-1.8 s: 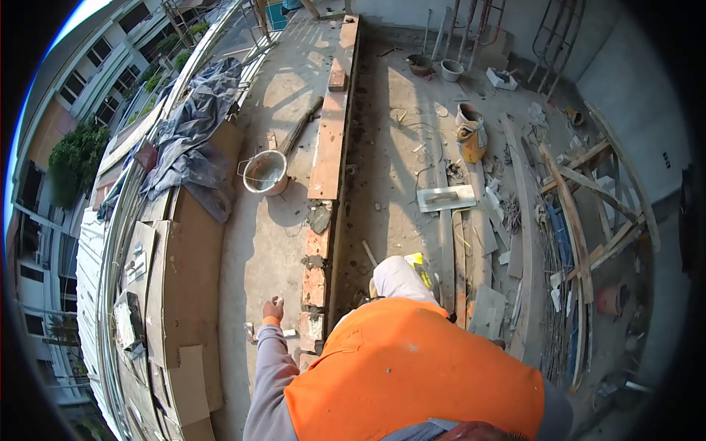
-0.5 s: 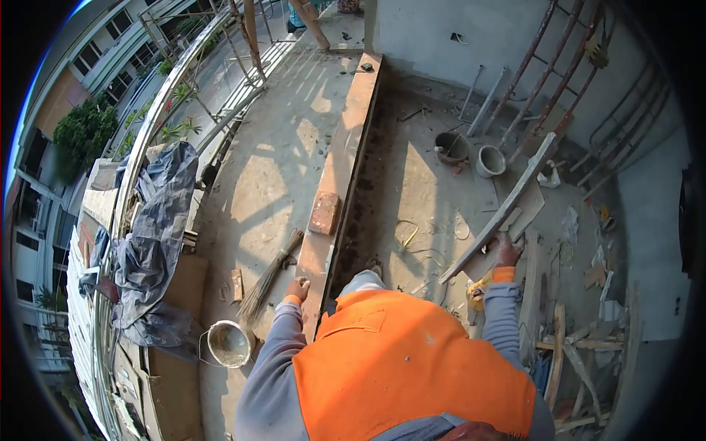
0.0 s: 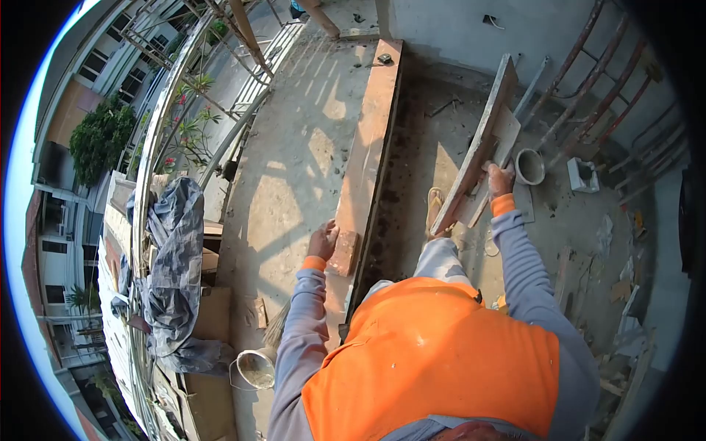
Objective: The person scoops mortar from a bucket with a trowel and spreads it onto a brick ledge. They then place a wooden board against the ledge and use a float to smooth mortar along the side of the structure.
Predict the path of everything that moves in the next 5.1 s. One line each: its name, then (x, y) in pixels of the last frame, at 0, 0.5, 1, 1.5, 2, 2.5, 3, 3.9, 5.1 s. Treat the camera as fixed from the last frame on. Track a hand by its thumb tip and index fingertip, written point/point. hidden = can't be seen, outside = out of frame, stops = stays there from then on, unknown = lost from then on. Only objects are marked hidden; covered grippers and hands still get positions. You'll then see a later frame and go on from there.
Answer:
large wooden plastering float: (480, 149) (417, 142) (389, 165) (390, 150) (398, 132) (395, 134) (392, 138) (399, 121) (418, 176)
left hand: (337, 229)/(333, 221) (382, 111)/(380, 106) stops
right hand: (486, 164)/(492, 156) (422, 143)/(426, 149) (391, 162)/(395, 165) (390, 154)/(395, 149) (401, 133)/(403, 135) (396, 137)/(401, 136) (397, 143)/(401, 143) (398, 119)/(406, 123) (420, 184)/(418, 184)

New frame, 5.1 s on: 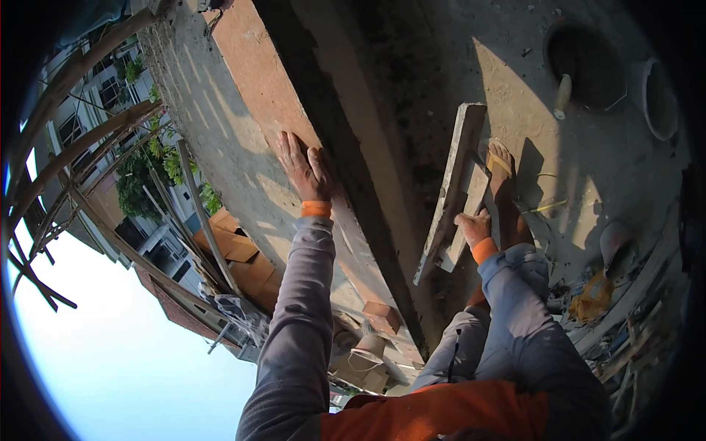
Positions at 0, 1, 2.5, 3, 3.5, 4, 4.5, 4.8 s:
large wooden plastering float: (455, 193) (452, 129) (419, 304) (414, 295) (412, 292) (422, 319) (424, 333) (418, 328)
left hand: (314, 150)/(291, 132) (381, 238)/(339, 226) (496, 296)/(496, 285) (491, 301)/(491, 290) (488, 299)/(489, 288) (486, 301)/(489, 288) (483, 319)/(484, 309) (487, 320)/(489, 310)
right hand: (460, 222)/(457, 220) (477, 240)/(477, 237) (432, 301)/(420, 299) (431, 293)/(415, 289) (428, 290)/(413, 287) (433, 315)/(424, 314) (436, 327)/(424, 328) (434, 320)/(418, 323)

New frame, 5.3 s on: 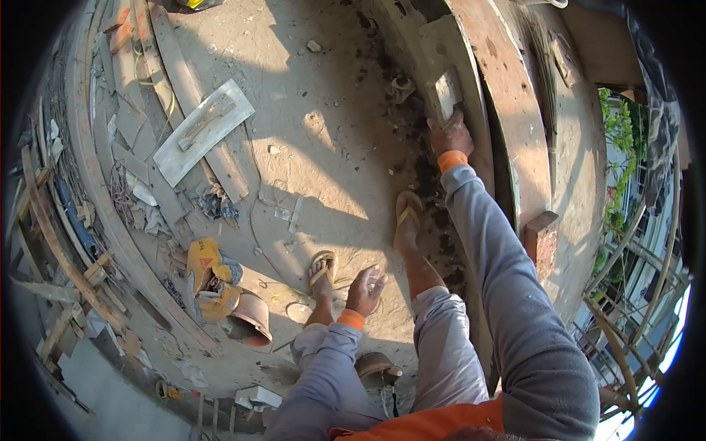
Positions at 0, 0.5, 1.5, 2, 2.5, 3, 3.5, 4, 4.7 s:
large wooden plastering float: (452, 88) (418, 100) (413, 22) (414, 48) (395, 27) (398, 44) outside (386, 7) outside
left hand: (386, 280)/(376, 267) (459, 162)/(448, 149) (435, 47)/(432, 39) (452, 97)/(447, 86) (437, 82)/(433, 69) (441, 78)/(429, 63) outside (417, 31)/(406, 14) outside
right hand: (432, 120)/(455, 113) (424, 168)/(438, 145) (396, 262)/(396, 257) (399, 254)/(399, 249) (540, 149)/(543, 141) (518, 78)/(538, 76) stops

